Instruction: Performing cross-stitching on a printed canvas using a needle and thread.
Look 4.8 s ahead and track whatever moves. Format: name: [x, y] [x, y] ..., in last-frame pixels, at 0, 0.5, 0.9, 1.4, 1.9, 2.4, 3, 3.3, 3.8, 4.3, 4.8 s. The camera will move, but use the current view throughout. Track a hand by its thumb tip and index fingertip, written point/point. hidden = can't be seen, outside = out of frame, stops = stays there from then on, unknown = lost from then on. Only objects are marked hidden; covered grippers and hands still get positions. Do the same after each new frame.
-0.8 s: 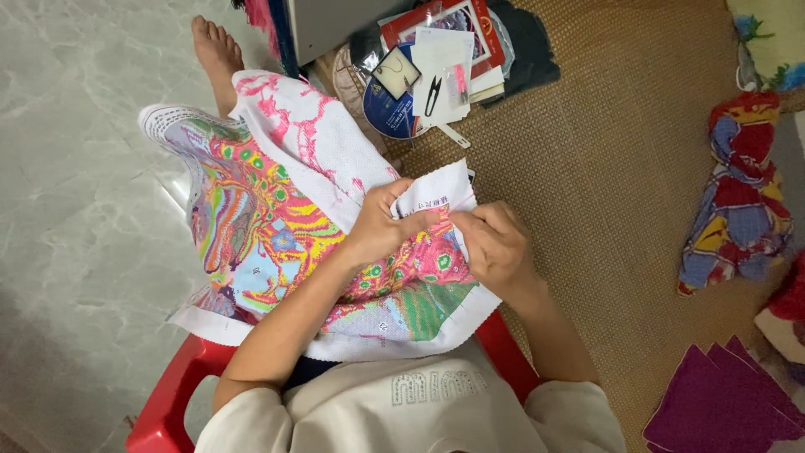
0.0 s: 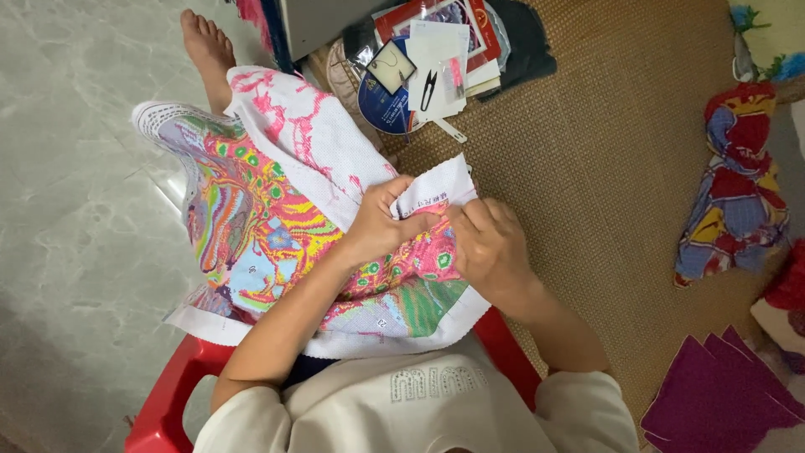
needle with pink thread: [445, 209] [443, 211] [443, 219] [443, 222] [439, 209] [430, 204] [400, 335] [450, 326] [459, 223] [447, 220] [446, 219]
left hand: [438, 223]/[431, 203] [437, 221]/[431, 200] [439, 222]/[434, 200] [441, 226]/[437, 205] [429, 202]/[429, 197] [433, 197]/[434, 194] [433, 202]/[416, 177] [436, 202]/[428, 195] [437, 213]/[428, 196] stops
right hand: [453, 217]/[452, 214] [458, 212]/[447, 213] [454, 214]/[438, 215] [450, 219]/[439, 217] [442, 223]/[433, 217] [433, 215]/[433, 211] [407, 376]/[398, 377] [472, 359]/[456, 355] [477, 225]/[464, 220] [462, 224]/[452, 221] [463, 226]/[449, 221]

